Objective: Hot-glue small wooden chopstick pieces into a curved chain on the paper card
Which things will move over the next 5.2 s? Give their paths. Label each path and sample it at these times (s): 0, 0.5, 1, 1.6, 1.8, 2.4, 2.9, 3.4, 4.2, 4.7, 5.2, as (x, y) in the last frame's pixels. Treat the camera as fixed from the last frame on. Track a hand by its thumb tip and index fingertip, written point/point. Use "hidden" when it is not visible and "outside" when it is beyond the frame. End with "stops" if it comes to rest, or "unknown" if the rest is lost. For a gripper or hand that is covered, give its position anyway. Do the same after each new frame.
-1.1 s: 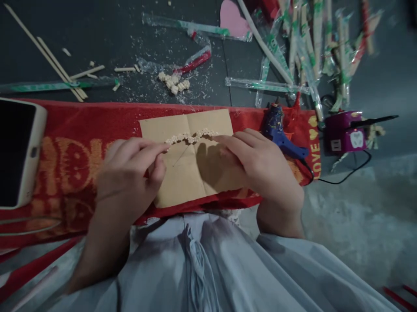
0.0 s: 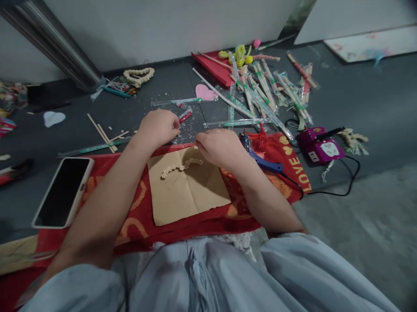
small flower-shaped wooden chopstick piece: hidden hidden (184, 126) (189, 129) (190, 128) (197, 125) (182, 147) (177, 160) (170, 176) (159, 171) (150, 168)
left hand: (176, 131)/(178, 129) (179, 121)/(179, 124) (186, 124)/(185, 127) (194, 134)/(184, 139) (162, 107)/(158, 113) (162, 117)/(167, 103) (181, 155)/(178, 145) (176, 161)/(173, 156) (176, 176)/(165, 173) (177, 169)/(171, 164) (153, 166)/(148, 163)
right hand: (201, 141)/(201, 146) (200, 136)/(196, 141) (185, 132)/(182, 120) (190, 130)/(185, 130) (194, 130)/(185, 128) (194, 121)/(181, 123) (183, 148)/(171, 143) (174, 161)/(169, 153) (170, 178)/(169, 177) (173, 163)/(174, 169) (200, 132)/(206, 139)

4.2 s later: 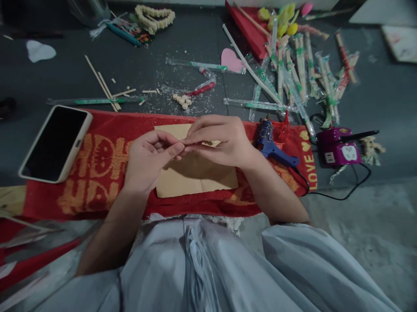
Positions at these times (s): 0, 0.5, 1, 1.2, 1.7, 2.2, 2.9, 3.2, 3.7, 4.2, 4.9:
small flower-shaped wooden chopstick piece: (183, 146) (170, 139) (159, 133) (158, 134) (163, 138) (165, 144) (170, 156) (172, 158) stops
left hand: (192, 147)/(176, 142) (194, 140)/(183, 134) (163, 132)/(158, 127) (161, 133)/(156, 128) (168, 139)/(162, 134) (168, 148)/(165, 139) (168, 158)/(169, 154) stops
right hand: (186, 147)/(181, 147) (189, 132)/(187, 140) (222, 104)/(226, 114) (220, 100)/(232, 115) (223, 103)/(225, 104) (219, 104)/(222, 110) (218, 112)/(216, 117) (219, 116)/(216, 121) (217, 123)/(215, 129) (215, 125)/(216, 128) (217, 122)/(217, 130)

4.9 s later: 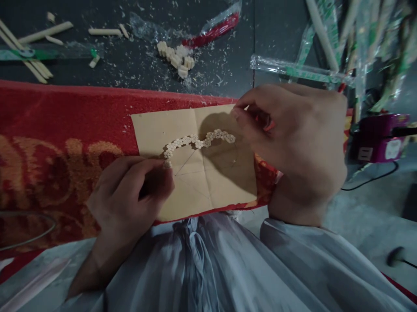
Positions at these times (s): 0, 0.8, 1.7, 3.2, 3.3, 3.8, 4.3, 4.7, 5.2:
small flower-shaped wooden chopstick piece: (168, 163) (172, 169) (214, 212) (232, 145) (231, 144) (234, 146) (235, 145) (235, 142) (234, 142)
left hand: (162, 168)/(163, 164) (168, 174)/(167, 172) (208, 210)/(211, 219) (230, 107)/(217, 108) (234, 110)/(218, 110) (234, 116)/(221, 122) (229, 120)/(218, 121) (230, 124)/(218, 119) (233, 115)/(212, 116)
right hand: (240, 109)/(236, 122) (241, 120)/(242, 133) (213, 224)/(213, 212) (238, 147)/(228, 145) (239, 146)/(227, 144) (234, 150)/(229, 143) (239, 149)/(230, 142) (238, 145)/(230, 140) (235, 144)/(234, 144)

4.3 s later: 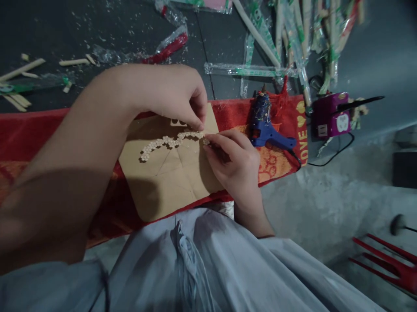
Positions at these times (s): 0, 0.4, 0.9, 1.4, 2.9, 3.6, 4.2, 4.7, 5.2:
left hand: (198, 121)/(190, 123) (201, 124)/(191, 122) (202, 116)/(186, 120) (197, 127)/(189, 124) (197, 129)/(193, 128) (199, 130)/(195, 130) (200, 130)/(195, 130) (199, 131)/(195, 131) (198, 119)/(189, 118)
right hand: (209, 144)/(202, 139) (208, 141)/(201, 137) (205, 141)/(205, 140) (204, 140)/(204, 140) (204, 140)/(204, 140) (205, 140)/(204, 141) (205, 140)/(204, 141) (205, 141)/(204, 141) (213, 143)/(213, 141)

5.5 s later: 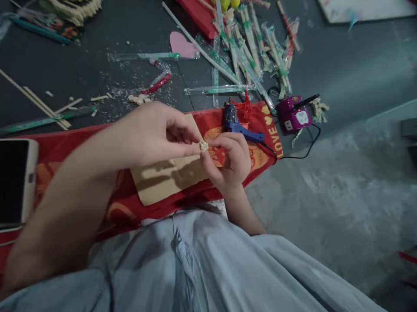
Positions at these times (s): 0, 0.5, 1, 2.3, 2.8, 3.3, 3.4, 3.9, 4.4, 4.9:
small flower-shaped wooden chopstick piece: (203, 146) (211, 205) (208, 233) (200, 173) (201, 170) (194, 161) (191, 161) (189, 164) (190, 168) (189, 168)
blue hot glue gun: (235, 124) (235, 124) (235, 124) (232, 124) (281, 92) (269, 156) (264, 162) (259, 171) (260, 172) (262, 171)
left hand: (197, 152)/(190, 143) (215, 208)/(213, 204) (213, 237)/(206, 229) (199, 178)/(195, 172) (202, 174)/(195, 167) (195, 166)/(187, 159) (193, 165)/(186, 159) (187, 169)/(186, 163) (187, 172)/(190, 168) (186, 172)/(190, 167)
right hand: (203, 149)/(205, 146) (215, 208)/(212, 212) (216, 238)/(207, 247) (238, 136)/(240, 124) (272, 105)/(262, 109) (267, 173)/(254, 174) (264, 180)/(252, 181) (257, 189)/(251, 188) (257, 191)/(256, 189) (259, 191)/(257, 189)

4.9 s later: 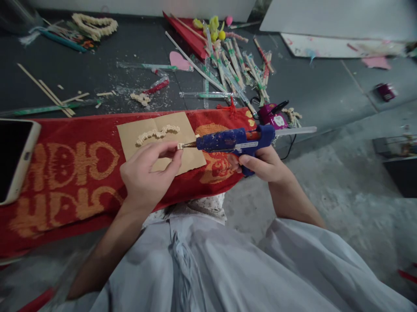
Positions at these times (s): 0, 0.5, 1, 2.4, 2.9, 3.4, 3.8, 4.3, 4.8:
small flower-shaped wooden chopstick piece: (179, 146) (179, 146) (179, 147) (186, 139) (188, 138) (186, 133) stops
blue hot glue gun: (238, 142) (239, 141) (238, 141) (232, 122) stops
left hand: (176, 150)/(179, 145) (177, 150)/(179, 146) (178, 150)/(180, 146) (192, 143)/(180, 142) (198, 143)/(183, 143) (169, 121)/(171, 121) (174, 132)/(179, 131) (175, 128)/(180, 132) (176, 127)/(178, 133)
right hand: (236, 159)/(239, 169) (238, 159)/(237, 168) (237, 157)/(237, 168) (204, 140)/(203, 134) (190, 140)/(189, 142) (186, 132)/(185, 134) (184, 134)/(183, 134) stops

